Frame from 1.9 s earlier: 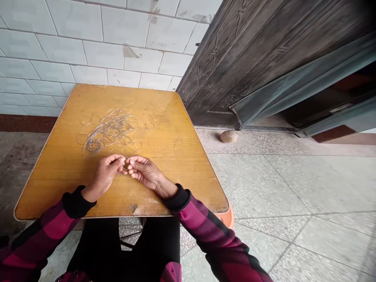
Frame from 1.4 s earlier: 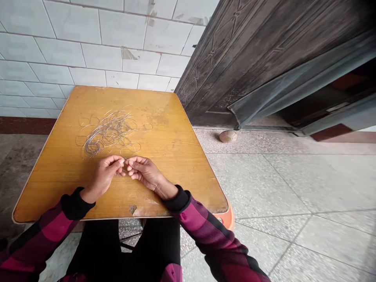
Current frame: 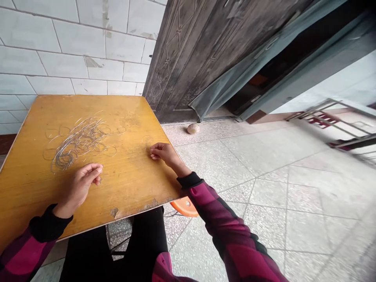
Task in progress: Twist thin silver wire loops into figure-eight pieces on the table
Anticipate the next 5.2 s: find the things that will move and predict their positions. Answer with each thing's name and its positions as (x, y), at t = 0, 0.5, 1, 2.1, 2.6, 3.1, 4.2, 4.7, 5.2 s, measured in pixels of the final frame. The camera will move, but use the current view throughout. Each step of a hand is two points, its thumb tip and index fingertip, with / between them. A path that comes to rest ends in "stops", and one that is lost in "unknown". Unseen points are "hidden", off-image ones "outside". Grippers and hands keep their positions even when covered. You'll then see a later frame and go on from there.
thin silver wire strand: hidden hidden hidden hidden hidden hidden hidden (106, 159) (112, 153)
left hand: (102, 169)/(102, 169) (102, 169)/(102, 169) (101, 170)/(102, 170) (150, 149)/(152, 143) (150, 140)/(154, 134) (90, 147)/(91, 143) (86, 160)/(89, 154) (102, 166)/(105, 166) (105, 166)/(102, 155)
right hand: (148, 150)/(152, 150) (158, 149)/(160, 147) (156, 152)/(155, 148) (150, 174)/(149, 154) (151, 171)/(150, 153) (130, 165)/(127, 162) (118, 165)/(118, 168) (124, 167)/(123, 169) (116, 157)/(118, 159)

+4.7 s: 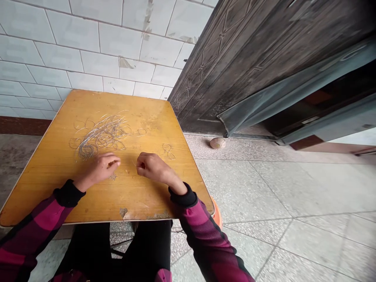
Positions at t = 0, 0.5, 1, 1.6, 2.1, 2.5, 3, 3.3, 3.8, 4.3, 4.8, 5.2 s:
thin silver wire strand: (123, 157) (131, 152) (127, 149) (130, 152) (128, 156) (126, 157) (124, 158) (124, 158) (121, 159) (121, 162) (123, 161) (125, 170)
left hand: (119, 162)/(121, 164) (123, 163)/(121, 152) (119, 157)/(123, 160) (118, 156)/(119, 156) (120, 157)/(118, 160) (120, 158)/(118, 162) (119, 156)/(117, 165) (121, 159)/(116, 167) (118, 160)/(116, 164) (119, 162)/(117, 167) (119, 159)/(117, 165) (123, 166)/(120, 174)
right hand: (140, 168)/(139, 170) (134, 157)/(136, 159) (135, 152)/(136, 152) (129, 157)/(126, 157) (127, 158)/(123, 157) (125, 159)/(122, 161) (123, 163)/(120, 165) (121, 164)/(119, 166) (119, 175)/(117, 160) (119, 178)/(116, 163) (127, 166)/(124, 159) (124, 167)/(123, 166)

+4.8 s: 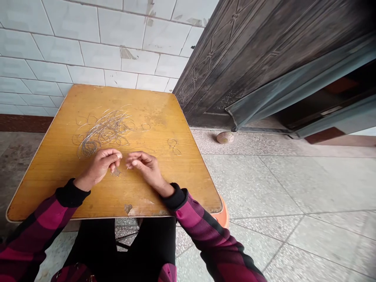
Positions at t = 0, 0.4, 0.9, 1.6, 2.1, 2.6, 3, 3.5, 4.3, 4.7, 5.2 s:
thin silver wire strand: (126, 157) (129, 166) (133, 164) (134, 170) (135, 170) (129, 170) (128, 173) (123, 170) (124, 165) (127, 165) (129, 167)
left hand: (122, 155)/(121, 161) (126, 163)/(124, 170) (129, 164)/(131, 166) (130, 161)/(130, 162) (128, 160)/(127, 159) (125, 158)/(123, 158) (123, 157)/(120, 159) (123, 155)/(122, 159) (123, 158)/(123, 166) (125, 161)/(127, 166) (126, 166)/(130, 170)
right hand: (131, 162)/(128, 155) (128, 163)/(127, 162) (133, 157)/(130, 154) (129, 163)/(124, 157) (128, 163)/(124, 157) (126, 166)/(120, 158) (125, 169)/(118, 167) (124, 181)/(117, 179) (129, 185)/(124, 182) (129, 173)/(130, 183) (128, 169)/(138, 182)

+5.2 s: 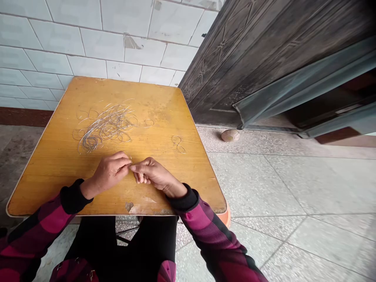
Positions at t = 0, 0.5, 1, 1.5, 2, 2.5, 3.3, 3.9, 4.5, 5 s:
thin silver wire strand: (130, 164) (132, 165) (128, 160) (127, 157) (130, 161) stops
left hand: (127, 164)/(132, 167) (127, 166)/(131, 173) (122, 156)/(122, 164) (122, 156)/(122, 163) (126, 162)/(127, 169) (126, 164)/(126, 171) (127, 165)/(128, 171) (127, 164)/(127, 171) (129, 165)/(126, 173) (128, 163)/(122, 174)
right hand: (130, 167)/(140, 181) (130, 168)/(141, 175) (135, 159)/(135, 159) (137, 165)/(126, 158) (138, 168)/(129, 163) (136, 164)/(134, 165) (132, 160)/(135, 162) (131, 160)/(135, 161) (131, 162)/(135, 162) (135, 161)/(133, 165)

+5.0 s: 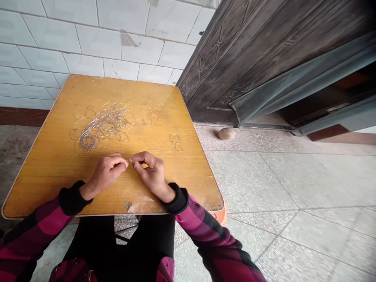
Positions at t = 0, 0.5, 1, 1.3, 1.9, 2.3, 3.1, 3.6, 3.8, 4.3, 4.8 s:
thin silver wire strand: (130, 162) (128, 157) (125, 159) (129, 161) (129, 162) (129, 153) (131, 158) (133, 160) (135, 159) (132, 160) (134, 162)
left hand: (126, 162)/(121, 174) (121, 155)/(121, 165) (121, 156)/(121, 166) (128, 162)/(126, 171) (128, 162)/(125, 172) (122, 156)/(125, 161) (117, 148)/(120, 149) (127, 165)/(132, 153) stops
right hand: (133, 161)/(131, 164) (135, 159)/(134, 155) (132, 159)/(129, 159) (129, 162)/(128, 154) (128, 161)/(129, 157) (135, 153)/(133, 151) (136, 154)/(135, 154) (137, 153)/(135, 154) (136, 154)/(135, 154) (132, 155)/(133, 155) (131, 155)/(132, 158)

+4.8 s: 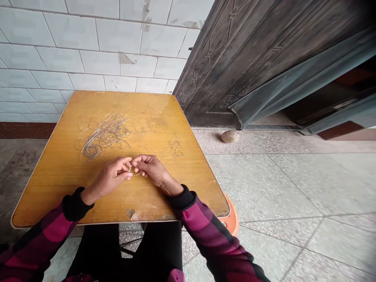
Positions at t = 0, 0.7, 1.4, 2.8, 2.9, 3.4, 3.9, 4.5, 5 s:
thin silver wire strand: (135, 169) (130, 167) (128, 166) (128, 153) stops
left hand: (130, 173)/(133, 161) (126, 167)/(124, 159) (125, 165)/(119, 160) (125, 162)/(124, 165) stops
right hand: (132, 162)/(133, 165) (131, 164)/(130, 162) (131, 164)/(126, 161) (133, 161)/(132, 163) (133, 161)/(133, 164) (132, 165)/(131, 165) (132, 164)/(129, 165) (132, 164)/(130, 163) (132, 164)/(131, 166)

